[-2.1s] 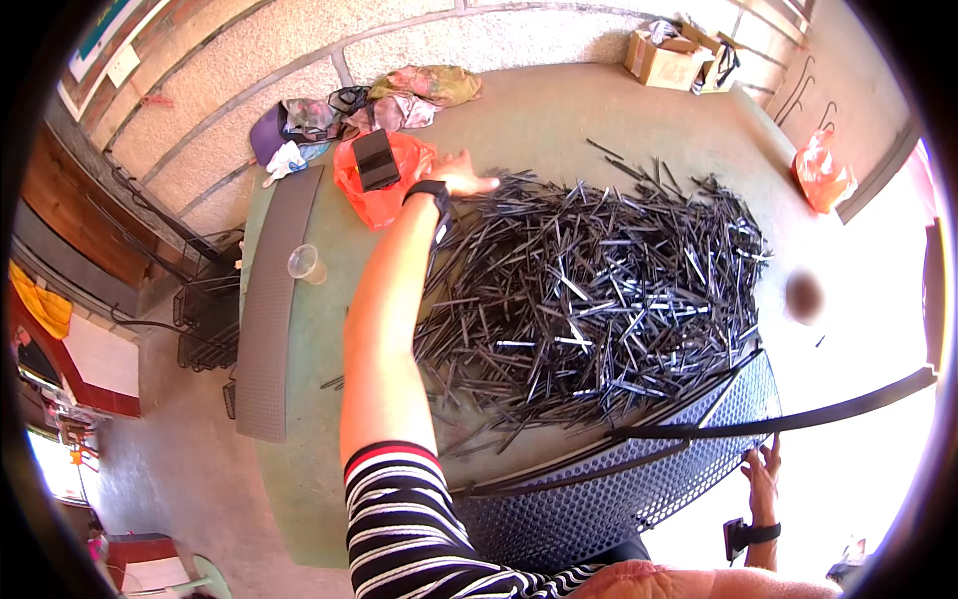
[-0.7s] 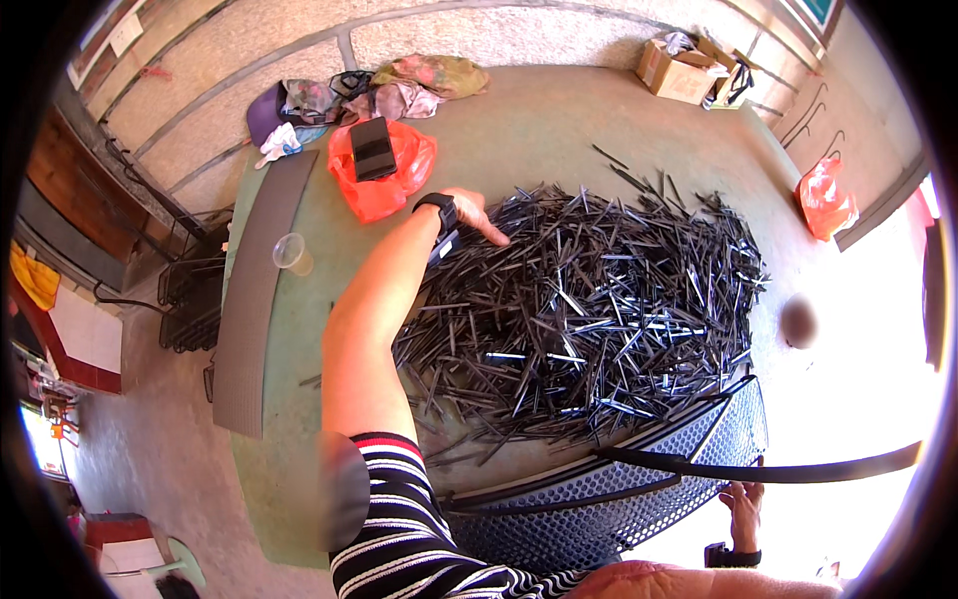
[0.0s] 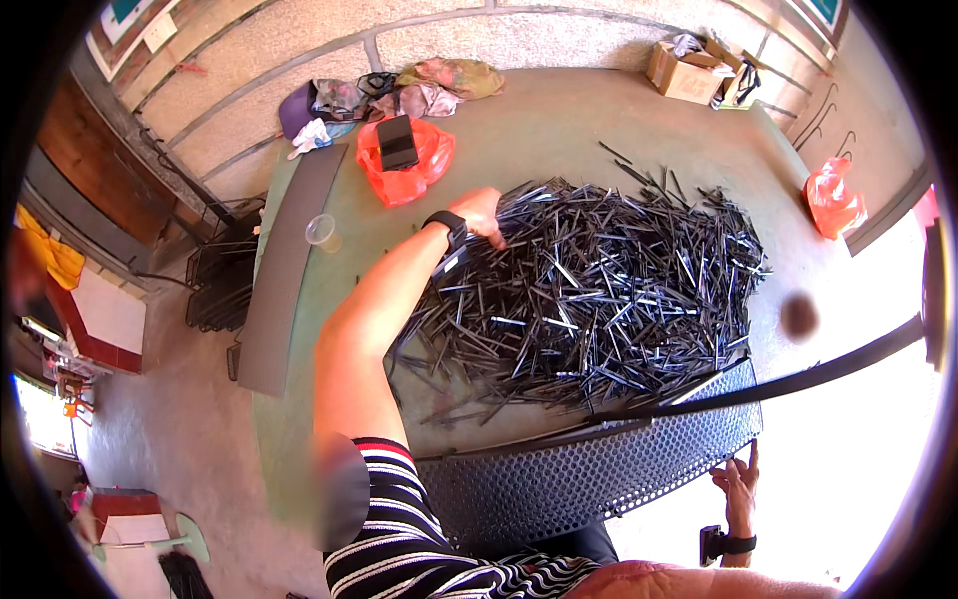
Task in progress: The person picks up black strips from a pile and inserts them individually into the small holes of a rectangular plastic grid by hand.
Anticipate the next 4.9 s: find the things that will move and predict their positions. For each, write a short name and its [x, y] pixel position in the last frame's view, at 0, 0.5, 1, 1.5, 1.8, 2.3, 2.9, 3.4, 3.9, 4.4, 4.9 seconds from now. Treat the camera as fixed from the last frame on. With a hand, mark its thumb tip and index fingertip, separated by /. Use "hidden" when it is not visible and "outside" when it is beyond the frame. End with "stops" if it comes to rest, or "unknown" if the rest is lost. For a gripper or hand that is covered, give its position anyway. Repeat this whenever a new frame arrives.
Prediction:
black rectangular perforated grid on a frame: [599, 476] [578, 450] stops
bundle of black strips: [506, 210] [443, 257] [357, 344] [337, 381] [343, 371] [355, 376] [372, 371] [377, 366] [388, 374] [394, 370] [358, 340]
left hand: [496, 248]/[499, 213] [460, 289]/[446, 272] [383, 360]/[374, 348] [375, 392]/[356, 382] [374, 390]/[349, 379] [392, 396]/[350, 350] [396, 386]/[378, 360] [401, 381]/[393, 366] [403, 395]/[397, 374] [405, 385]/[399, 371] [364, 320]/[365, 316]
right hand: [732, 463]/[756, 442] [748, 475]/[753, 456] [435, 432]/[438, 383] [336, 410]/[370, 412] [319, 395]/[340, 375] [332, 393]/[343, 372] [340, 357]/[351, 352] [353, 371]/[368, 361] [402, 395]/[410, 366] [425, 366]/[423, 353] [429, 315]/[454, 342]

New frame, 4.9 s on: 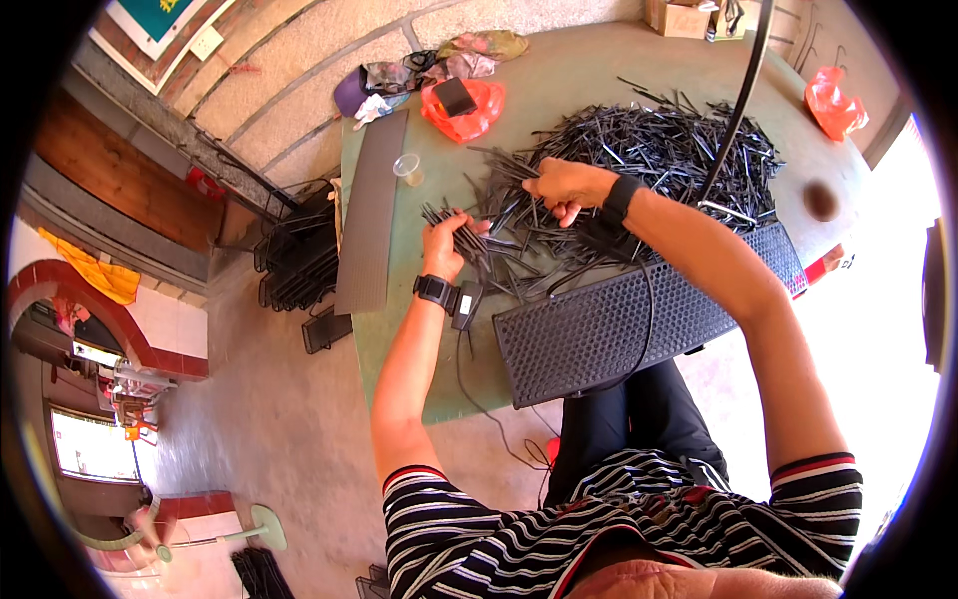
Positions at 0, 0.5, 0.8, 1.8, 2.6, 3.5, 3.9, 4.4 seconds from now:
bundle of black strips: [458, 234] [485, 205] [480, 194] [462, 186] [398, 335] [414, 366] [411, 362] [441, 401]
left hand: [462, 215]/[462, 213] [469, 179]/[484, 178] [491, 171]/[491, 175] [462, 160]/[463, 159] [419, 327]/[403, 318] [436, 364]/[423, 356] [434, 358]/[421, 351] [460, 396]/[453, 391]
right hand: [522, 184]/[542, 206] [501, 201]/[509, 213] [494, 203]/[518, 207] [513, 155]/[512, 177] [513, 164]/[516, 184] [455, 333]/[456, 334] [521, 237]/[531, 239] [555, 367]/[546, 356]

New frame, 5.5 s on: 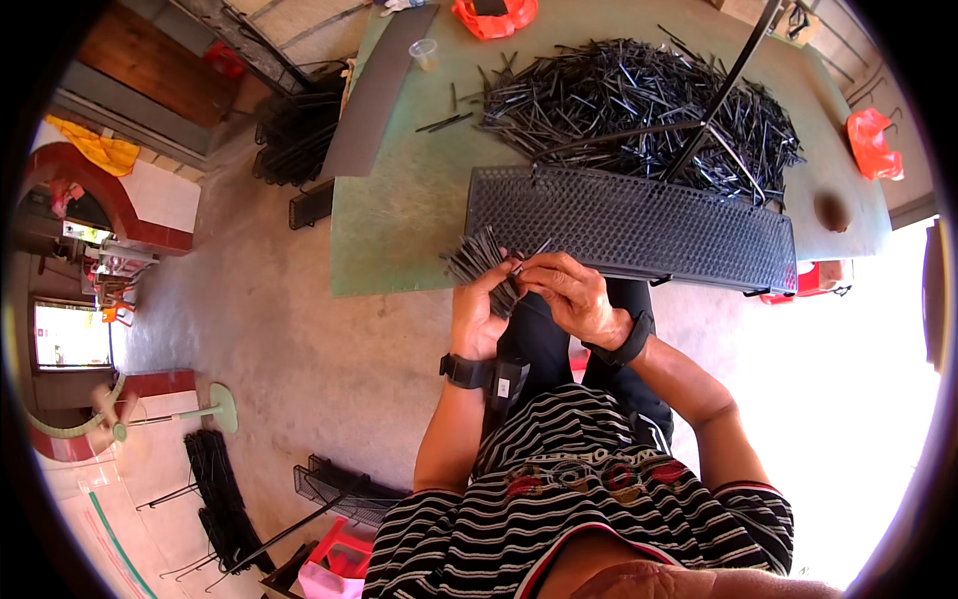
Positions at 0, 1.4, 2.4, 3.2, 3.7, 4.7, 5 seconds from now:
bundle of black strips: [485, 270] [461, 285] [438, 257] [440, 256] [450, 251] [443, 255] [441, 254]
thin black strip: [531, 255] [550, 216] [497, 156] [480, 168] hidden hidden hidden
thin black strip: hidden hidden hidden hidden [470, 229] [491, 165] [489, 167]
left hand: [504, 264]/[501, 252] [483, 283]/[477, 268] [466, 261]/[461, 248] [460, 253]/[458, 248] [477, 248]/[474, 241] [468, 257]/[460, 248] [468, 257]/[458, 248]
right hand: [535, 285]/[528, 275] [544, 241]/[552, 237] [497, 145]/[506, 124] [484, 169]/[490, 163] [468, 223]/[475, 231] [496, 169]/[498, 161] [493, 171]/[495, 161]

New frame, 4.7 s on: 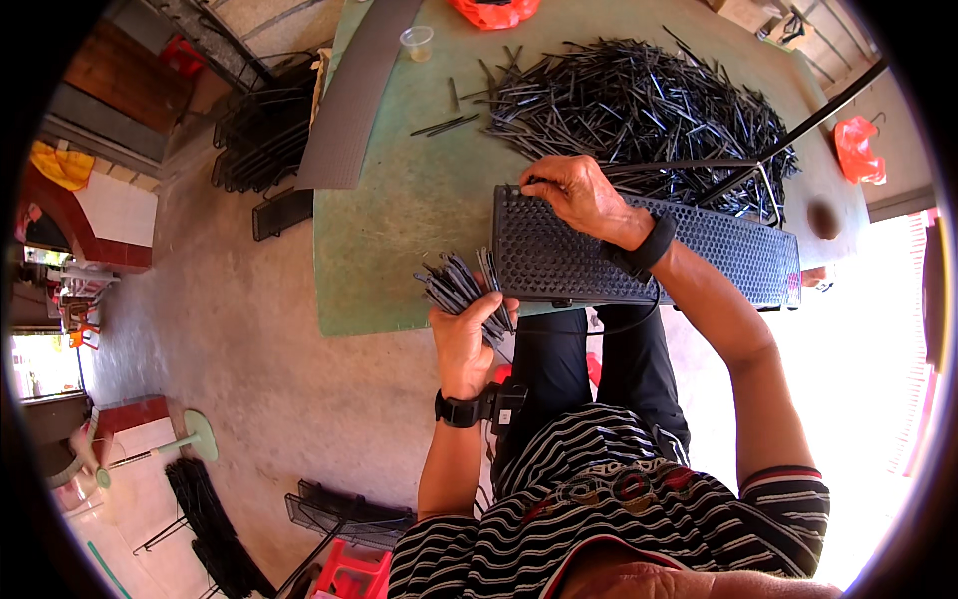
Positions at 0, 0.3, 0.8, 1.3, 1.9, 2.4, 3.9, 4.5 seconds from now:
bundle of black strips: [465, 292] [464, 291] [474, 291] [471, 288] [463, 292] [458, 296] [485, 297] [476, 293]
thin black strip: hidden hidden [505, 270] [535, 194] [507, 194] [515, 187] hidden hidden
thin black strip: hidden hidden hidden hidden hidden hidden [514, 290] [534, 183]
right hand: [531, 191]/[531, 181] [523, 191]/[524, 179] [503, 283]/[510, 283] [535, 201]/[534, 196] [519, 202]/[513, 186] [520, 192]/[517, 182] [552, 328]/[537, 318] [546, 174]/[542, 161]

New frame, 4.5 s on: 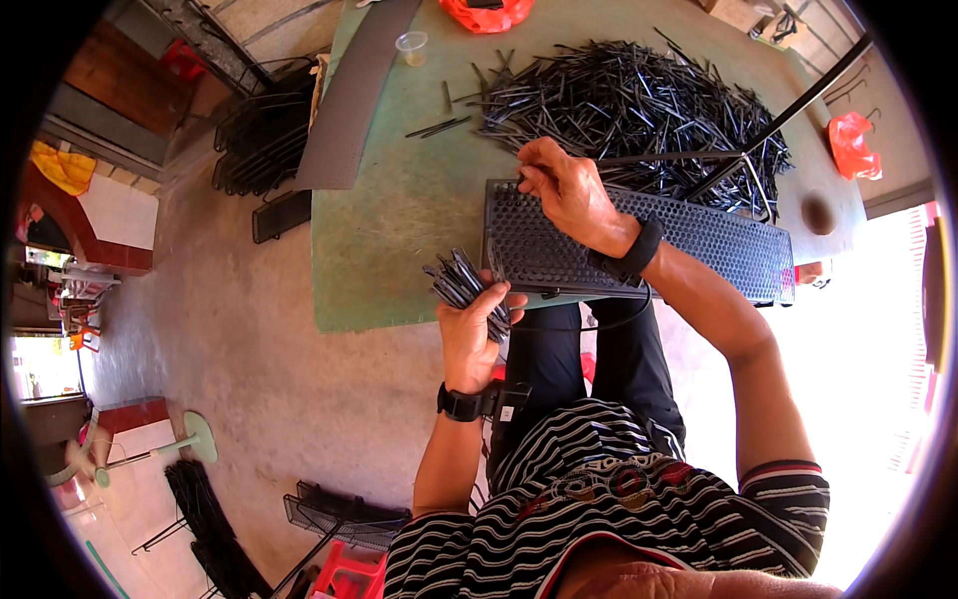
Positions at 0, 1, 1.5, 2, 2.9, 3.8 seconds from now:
bundle of black strips: [467, 288] [477, 285] [473, 288] [480, 290] [493, 288] [475, 296]
left hand: [501, 286]/[491, 278] [505, 292]/[505, 285] [502, 288]/[499, 285] [515, 289]/[507, 277] [522, 285]/[520, 275] [505, 295]/[498, 284]
right hand: [533, 171]/[528, 158] [554, 178]/[552, 170] [538, 184]/[534, 172] [507, 253]/[518, 257] [529, 249]/[530, 251] [537, 195]/[531, 184]

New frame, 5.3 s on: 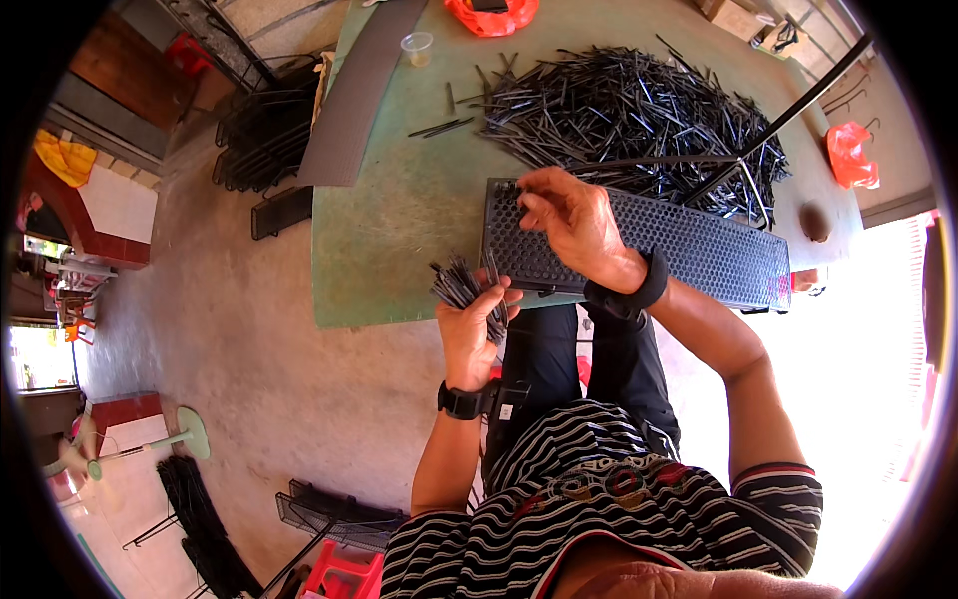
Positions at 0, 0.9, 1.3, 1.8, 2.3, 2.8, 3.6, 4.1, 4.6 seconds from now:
thin black strip: hidden hidden [511, 252] [528, 171] [507, 187] hidden hidden hidden hidden
thin black strip: hidden hidden hidden [507, 263] [499, 261] [524, 254] [506, 179] [494, 183] hidden
thin black strip: hidden hidden hidden hidden hidden hidden [491, 267] [488, 267] [508, 254]
left hand: [500, 287]/[491, 275] [496, 285]/[489, 276] [512, 285]/[507, 275] [506, 296]/[507, 287] [501, 292]/[501, 284] [501, 283]/[499, 281] [495, 295]/[492, 284] [489, 293]/[490, 281] [491, 287]/[492, 271]
right hand: [532, 199]/[525, 188] [499, 220]/[504, 215] [509, 227]/[513, 227] [532, 175]/[534, 164] [518, 187]/[515, 177] [535, 286]/[518, 268] [511, 181]/[512, 167] [501, 189]/[499, 179] [526, 316]/[508, 302]

